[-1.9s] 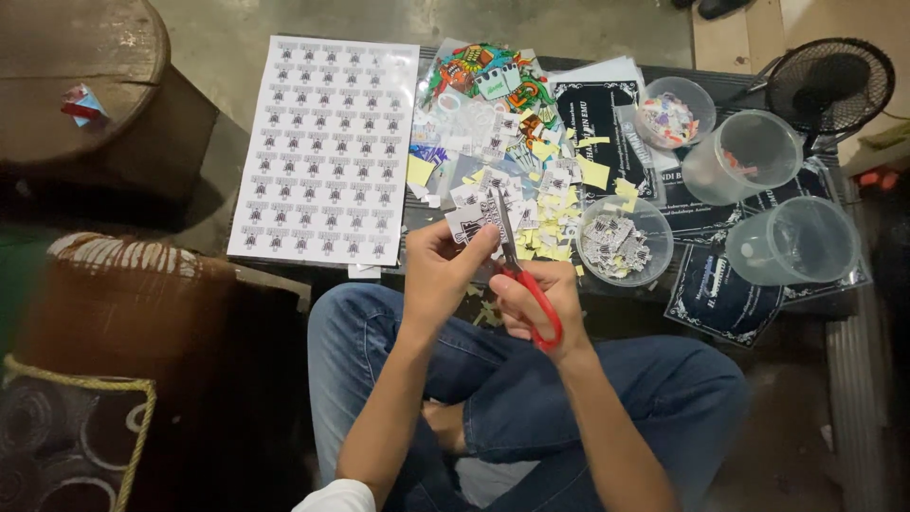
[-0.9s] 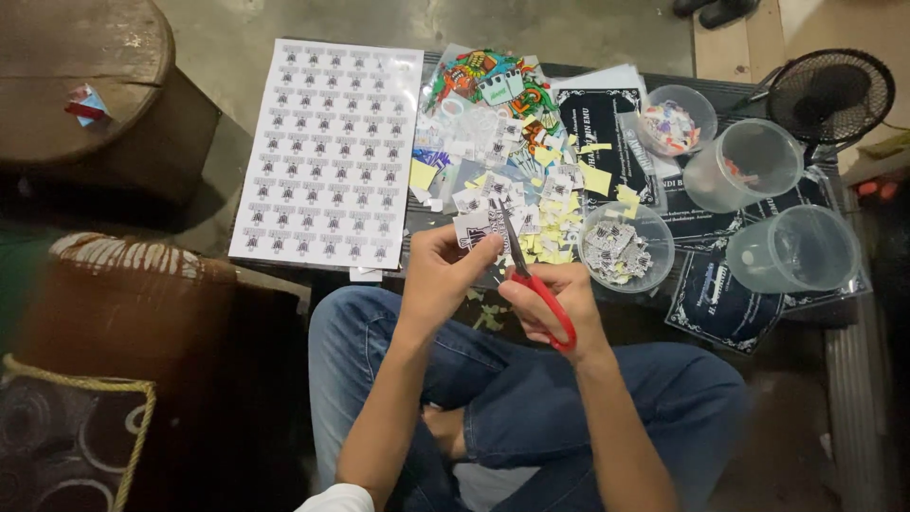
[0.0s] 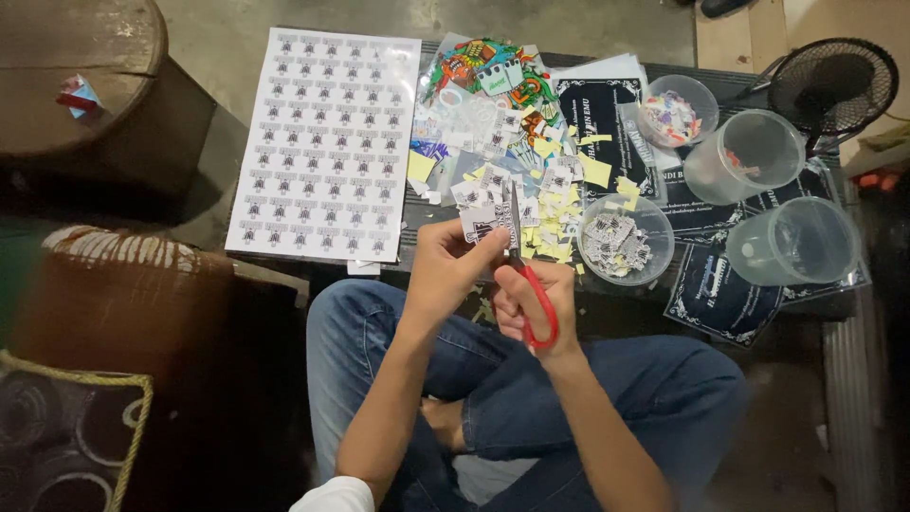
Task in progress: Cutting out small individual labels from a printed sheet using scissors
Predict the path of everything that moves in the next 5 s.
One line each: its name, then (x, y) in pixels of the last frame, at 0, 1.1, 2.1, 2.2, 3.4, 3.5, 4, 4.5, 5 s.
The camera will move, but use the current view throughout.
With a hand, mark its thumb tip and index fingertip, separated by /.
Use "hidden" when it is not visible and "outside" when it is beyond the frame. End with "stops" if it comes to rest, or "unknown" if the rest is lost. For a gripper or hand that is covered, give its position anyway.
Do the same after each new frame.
red-handled scissors: (522, 269) (575, 236) (534, 273) (531, 272) (529, 277) (533, 275) stops
small white label with black logo: (486, 223) (507, 254) (499, 218) (502, 219) (498, 215) (502, 214) (509, 219) (498, 218) (505, 220)
left hand: (505, 233)/(498, 250) (515, 265)/(502, 281) (500, 227)/(506, 229) (500, 228)/(504, 228) (502, 226)/(500, 236) (506, 227)/(504, 234) (515, 233)/(509, 243) (497, 234)/(497, 235) (507, 236)/(508, 237)
right hand: (495, 270)/(513, 310) (522, 248)/(529, 233) (502, 298)/(505, 263) (503, 298)/(506, 267) (496, 292)/(511, 302) (504, 287)/(518, 305) (507, 274)/(516, 307) (504, 286)/(510, 284) (503, 283)/(516, 301)

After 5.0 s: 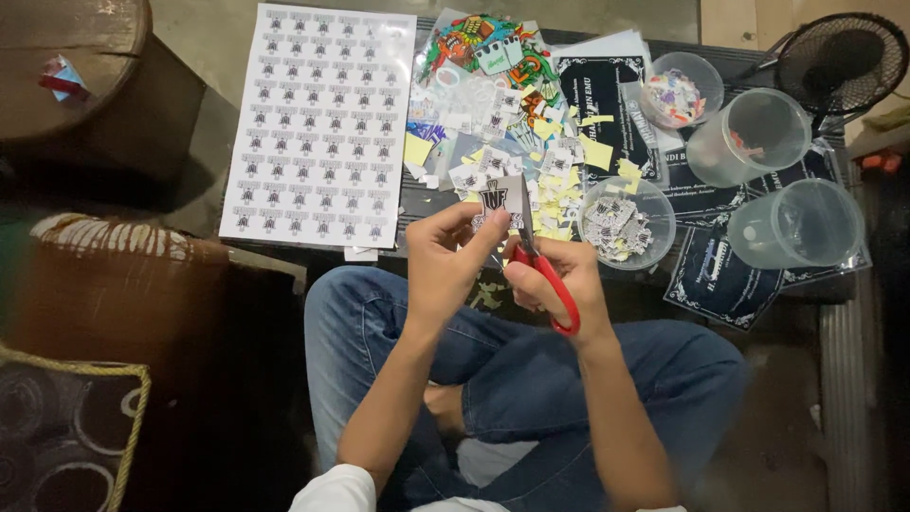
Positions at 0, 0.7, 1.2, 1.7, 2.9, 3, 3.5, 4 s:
left hand: (501, 217)/(502, 218) (489, 199)/(495, 216) (496, 203)/(499, 221) (488, 198)/(495, 224) (510, 213)/(506, 242) (511, 221)/(504, 247) (500, 212)/(504, 223) (492, 206)/(499, 213)

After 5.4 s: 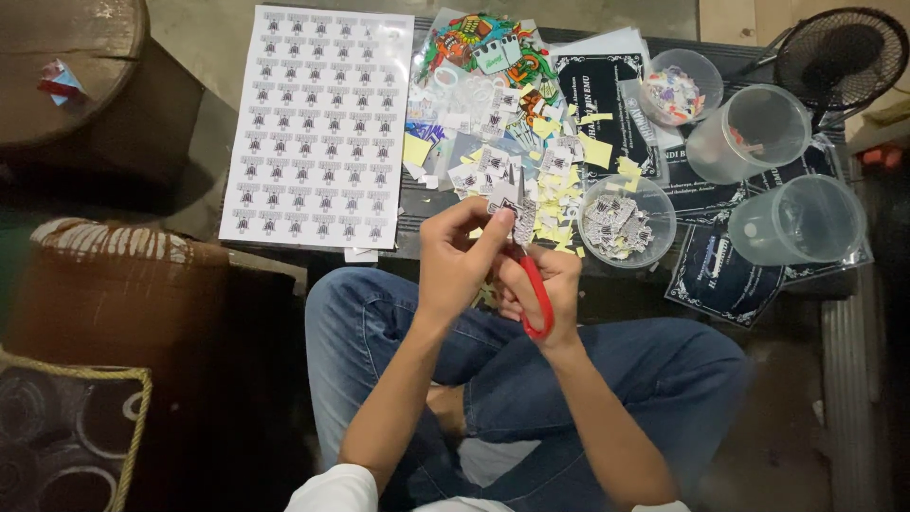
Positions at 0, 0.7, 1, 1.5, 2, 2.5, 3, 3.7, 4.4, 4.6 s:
red-handled scissors: (522, 255) (518, 257) (516, 257) (517, 258) (520, 255) (543, 264) (541, 241) (584, 156) (534, 222) (539, 211)
small white label with black logo: (512, 216) (500, 222) (501, 223) (507, 224) (514, 227) (523, 232) (517, 212) (531, 176) (492, 173) (500, 170)
left hand: (505, 214)/(505, 225) (490, 204)/(494, 211) (491, 205)/(493, 214) (494, 208)/(499, 215) (502, 209)/(504, 217) (522, 215)/(518, 223) (513, 193)/(511, 205) (537, 183)/(531, 184) (503, 174)/(498, 189) (525, 169)/(522, 173)
right hand: (494, 256)/(508, 282) (496, 268)/(502, 284) (494, 269)/(493, 278) (490, 259)/(498, 285) (492, 257)/(506, 286) (511, 265)/(530, 296) (511, 241)/(526, 279) (533, 176)/(544, 150) (500, 235)/(505, 212) (510, 225)/(514, 215)

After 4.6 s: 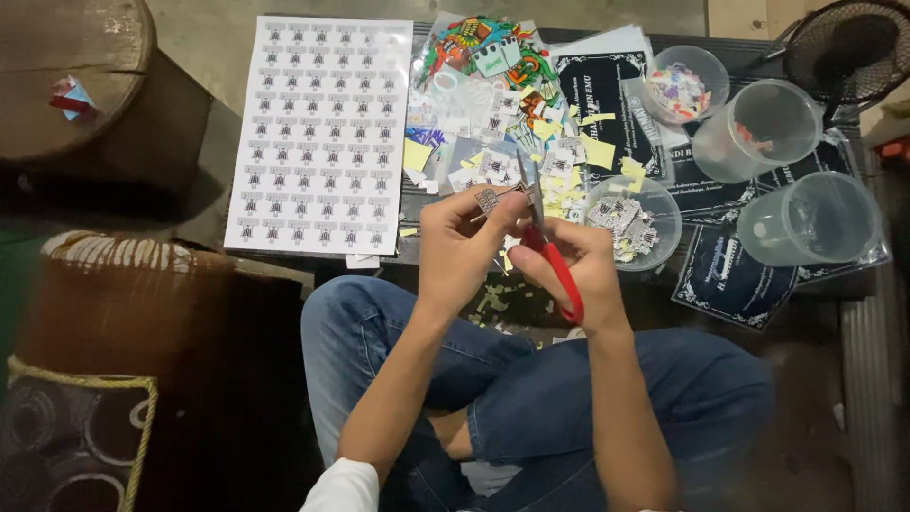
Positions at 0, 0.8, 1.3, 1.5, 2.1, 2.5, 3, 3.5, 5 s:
red-handled scissors: (542, 238) (541, 241) (545, 243) (540, 240) (536, 239) (531, 239) (529, 241) (529, 238) (656, 212)
small white label with black logo: (498, 198) (496, 200) (500, 198) (496, 195) (500, 195) (502, 199) (519, 219) (525, 218) hidden
left hand: (524, 198)/(522, 201) (515, 199)/(517, 211) (513, 193)/(524, 209) (506, 193)/(511, 210) (513, 192)/(515, 211) (510, 190)/(515, 197) (509, 191)/(510, 196) (507, 191)/(511, 195) (478, 180)/(479, 188)
right hand: (511, 252)/(516, 241) (511, 258)/(518, 263) (519, 255)/(526, 274) (516, 252)/(521, 271) (513, 247)/(520, 268) (509, 244)/(520, 268) (504, 250)/(518, 274) (505, 246)/(523, 275) (621, 209)/(642, 191)

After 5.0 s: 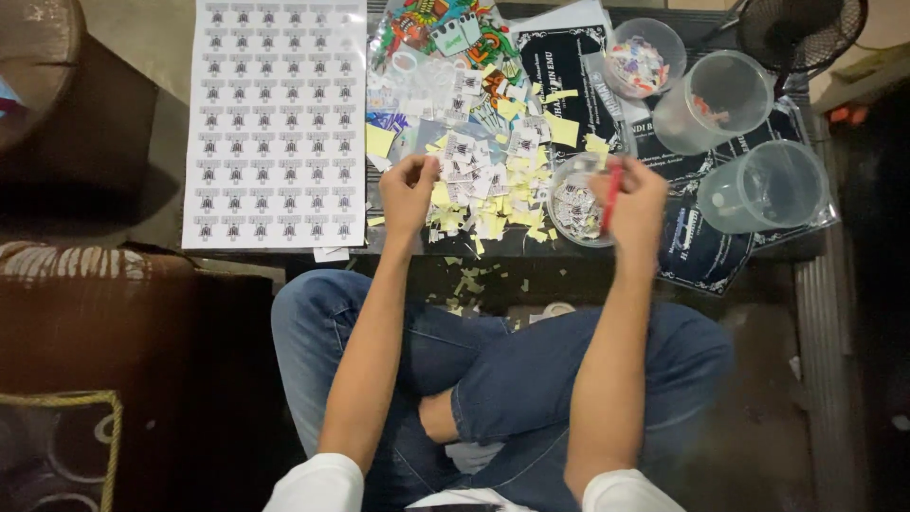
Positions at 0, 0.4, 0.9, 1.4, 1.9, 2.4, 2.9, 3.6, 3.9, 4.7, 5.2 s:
red-handled scissors: (614, 182) (609, 172) (525, 159) (495, 201) (485, 174) (507, 164) (509, 161) (545, 157) (536, 185) (540, 174) (522, 182)
small white label with black logo: hidden hidden (447, 163) (437, 168) (460, 170) (471, 164) (472, 161) (486, 164) (490, 187) (484, 177) (474, 174)
left hand: (437, 159)/(440, 167) (445, 169)/(441, 170) (454, 185)/(444, 174) (438, 177)/(431, 170) (457, 188)/(454, 176) (472, 183)/(470, 179) (469, 176)/(470, 178) (499, 174)/(493, 163) (489, 196)/(486, 186) (484, 182)/(481, 183) (482, 176)/(480, 178)
right hand: (580, 181)/(601, 162) (576, 159)/(598, 159) (496, 167)/(509, 148) (473, 215)/(478, 204) (457, 188)/(475, 166) (480, 181)/(496, 158) (481, 178)/(499, 155) (503, 169)/(522, 147) (498, 198)/(516, 171) (500, 183)/(517, 160) (486, 191)/(497, 168)

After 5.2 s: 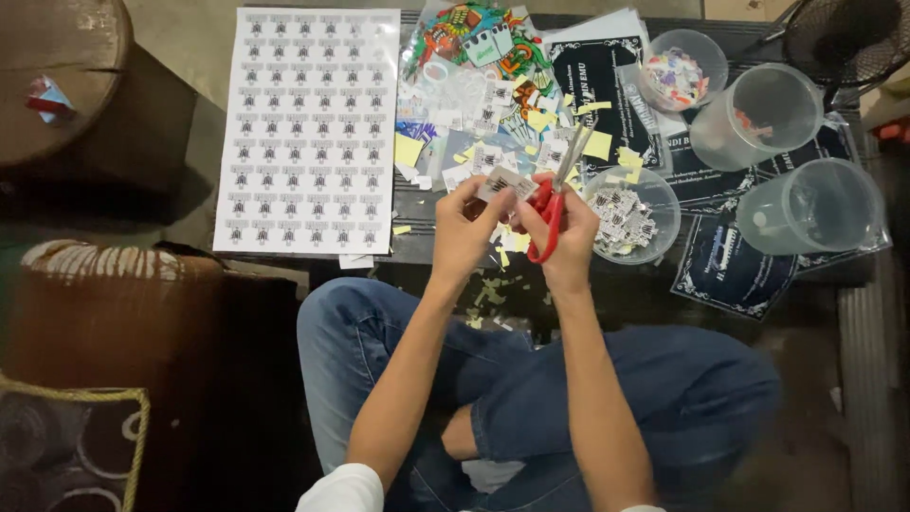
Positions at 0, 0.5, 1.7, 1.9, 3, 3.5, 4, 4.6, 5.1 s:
red-handled scissors: (555, 196) (505, 221) stops
small white label with black logo: (505, 186) (468, 165) (475, 169) stops
left hand: (514, 190)/(511, 191) (470, 175)/(474, 214) (485, 180)/(485, 215) (489, 181)/(488, 210) (482, 181)/(481, 190) (483, 183)/(481, 184) (475, 183)/(474, 188) (470, 180)/(468, 185) (482, 184)/(480, 187)
right hand: (516, 205)/(528, 181) (477, 240)/(483, 213) (482, 231)/(486, 215) (487, 231)/(488, 225) (488, 222)/(499, 249) stops

